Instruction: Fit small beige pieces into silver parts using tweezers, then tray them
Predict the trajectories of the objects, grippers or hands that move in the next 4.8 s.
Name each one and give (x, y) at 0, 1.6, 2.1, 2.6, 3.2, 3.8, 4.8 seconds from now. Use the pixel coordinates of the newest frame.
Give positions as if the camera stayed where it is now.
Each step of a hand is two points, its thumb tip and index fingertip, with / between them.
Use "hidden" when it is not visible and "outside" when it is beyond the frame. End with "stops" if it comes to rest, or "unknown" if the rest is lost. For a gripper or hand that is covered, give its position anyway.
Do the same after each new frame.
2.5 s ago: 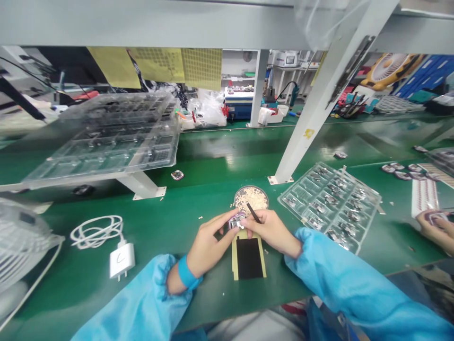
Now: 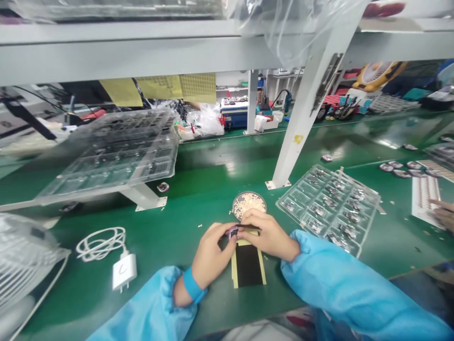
black tweezers: (248, 227) (297, 224) (290, 216) (287, 218) (255, 227) (258, 223) (252, 230)
silver-purple casing: (233, 231) (194, 184) stops
silver-purple casing: hidden hidden hidden (111, 139) (230, 244) (225, 239) (230, 247)
left hand: (235, 236)/(240, 226) (124, 159)/(126, 159) unknown
right hand: (240, 235)/(238, 231) (282, 232)/(282, 229) (279, 218)/(278, 224) (271, 224)/(271, 225) (245, 235)/(248, 233) (249, 230)/(253, 230) (242, 237)/(241, 236)

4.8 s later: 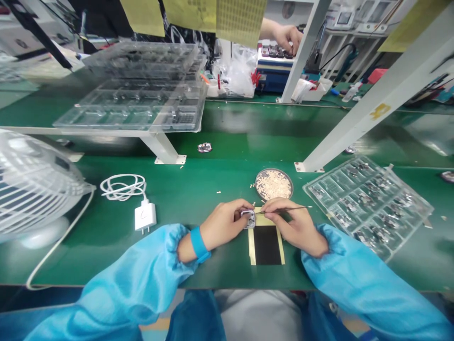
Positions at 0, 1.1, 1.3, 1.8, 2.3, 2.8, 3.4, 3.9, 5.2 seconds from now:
black tweezers: (281, 209) (280, 210) (286, 209) (281, 214) (296, 208) (287, 216) (294, 214) (314, 239) (294, 190)
silver-purple casing: (248, 219) (249, 217) (248, 215) (249, 213) (253, 211) (255, 206) (257, 206) (253, 202) (246, 204)
left hand: (248, 216)/(254, 211) (250, 209)/(255, 205) (249, 206)/(254, 203) (249, 203)/(253, 201) (256, 210)/(255, 205) (253, 203)/(254, 198) (255, 207)/(255, 197) (254, 207)/(249, 191) (245, 201)/(250, 194)
right hand: (267, 214)/(266, 213) (267, 214)/(265, 210) (269, 215)/(268, 211) (266, 219)/(265, 215) (277, 207)/(281, 205) (268, 220)/(270, 216) (268, 215)/(270, 214) (295, 235)/(289, 237) (276, 201)/(270, 189)

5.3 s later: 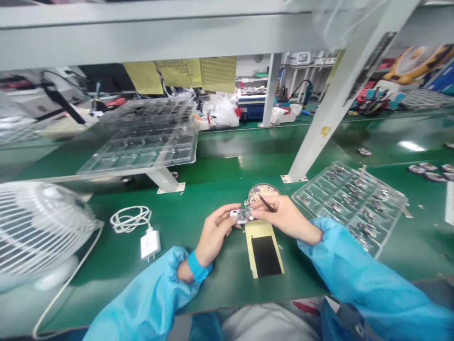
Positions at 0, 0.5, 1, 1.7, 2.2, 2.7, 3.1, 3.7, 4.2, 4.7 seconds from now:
black tweezers: (267, 204) (265, 210) (270, 202) (264, 209) (263, 209) (263, 208) (263, 210) (259, 209) (261, 206) (260, 216)
silver-purple casing: (239, 216) (239, 214) (241, 214) (246, 220) (245, 220) (243, 218) (245, 219) (248, 219) (248, 217) (245, 223)
left hand: (238, 214)/(241, 206) (244, 221)/(243, 219) (245, 222)/(241, 203) (247, 225)/(246, 208) (247, 225)/(246, 209) (249, 222)/(246, 208) (250, 224)/(248, 210) (248, 221)/(251, 214) (247, 221)/(250, 214) (245, 225)/(250, 216)
right hand: (252, 215)/(249, 208) (251, 221)/(254, 223) (254, 213)/(258, 215) (250, 218)/(256, 228) (249, 217)/(255, 225) (249, 219)/(250, 211) (247, 220)/(250, 213) (245, 217)/(252, 220) (249, 213)/(252, 212) (251, 223)/(250, 220)

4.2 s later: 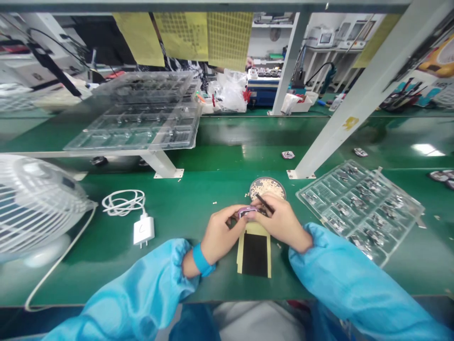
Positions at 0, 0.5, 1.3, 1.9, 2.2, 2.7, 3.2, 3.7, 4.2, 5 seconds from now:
black tweezers: (264, 204) (261, 215) (280, 187) (316, 167) (308, 173) (269, 210) (266, 214) (270, 222) stops
silver-purple casing: (247, 211) (244, 217) (240, 156) (249, 158) (234, 157) stops
silver-purple casing: (288, 154) (288, 154) (288, 154) (288, 154) (284, 153) (245, 212) (237, 228) stops
left hand: (247, 217)/(251, 210) (244, 221)/(251, 213) (241, 156)/(242, 152) (257, 158)/(257, 153) (281, 160)/(277, 149) (247, 206)/(250, 203) (241, 225)/(247, 221) (239, 224)/(247, 219) stops
right hand: (249, 210)/(253, 208) (251, 220)/(250, 217) (279, 189)/(274, 187) (310, 168)/(298, 178) (304, 169)/(298, 182) (261, 215)/(261, 212) (259, 217)/(259, 217) (259, 225)/(258, 223) (258, 227)/(256, 224) (257, 223)/(257, 218)

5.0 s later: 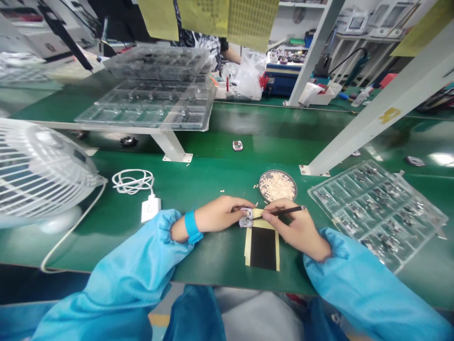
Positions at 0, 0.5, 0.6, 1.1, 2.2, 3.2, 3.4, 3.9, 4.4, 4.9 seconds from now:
black tweezers: (279, 212) (280, 210) (285, 205) (287, 211) (287, 205) (397, 211) (424, 228) (432, 209) (292, 182) (279, 201)
silver-purple casing: (246, 218) (247, 217) (251, 215) (261, 214) (263, 213) (276, 219) (280, 233) (282, 240) (268, 222) (259, 199)
small circuit board: hidden hidden hidden hidden hidden hidden hidden (412, 203) (272, 188) (258, 204)
left hand: (249, 213)/(257, 208) (248, 214)/(256, 208) (251, 215)/(259, 203) (260, 220)/(265, 204) (260, 221)/(264, 200) (267, 215)/(258, 206) (273, 222)/(262, 214) (268, 216)/(257, 218) (258, 203)/(249, 198) (250, 204)/(255, 188)
right hand: (266, 216)/(266, 210) (273, 214)/(272, 214) (277, 209)/(276, 209) (272, 216)/(273, 212) (274, 209)/(276, 208) (380, 208)/(375, 211) (411, 227)/(410, 223) (408, 216)/(409, 211) (281, 195)/(276, 186) (265, 205)/(264, 211)

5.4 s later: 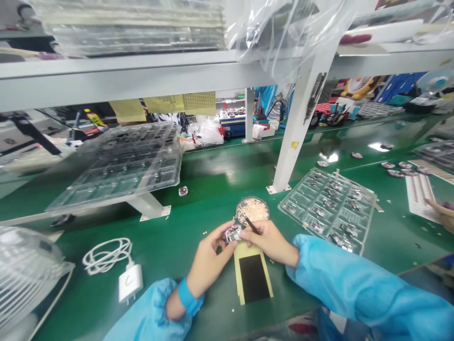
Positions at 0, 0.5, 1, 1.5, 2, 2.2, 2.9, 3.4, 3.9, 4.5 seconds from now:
black tweezers: (252, 225) (253, 224) (253, 226) (254, 223) (253, 221) (254, 219) (261, 221) (255, 226) (253, 237) (253, 238)
silver-purple casing: (232, 234) (235, 234) (236, 233) (236, 231) (238, 232) (239, 229) (241, 239) (240, 241) stops
left hand: (237, 242)/(234, 222) (237, 241)/(235, 222) (240, 240)/(236, 222) (241, 239)/(235, 222) (242, 236)/(237, 225) (244, 235)/(238, 227) (241, 238)/(246, 236) stops
right hand: (239, 232)/(245, 241) (240, 231)/(248, 240) (239, 236)/(243, 226) (240, 241)/(243, 225) (239, 239)/(243, 232) (237, 234)/(247, 229) (247, 227)/(249, 230) (246, 232)/(244, 233) (246, 242)/(242, 239) (246, 242)/(242, 240)

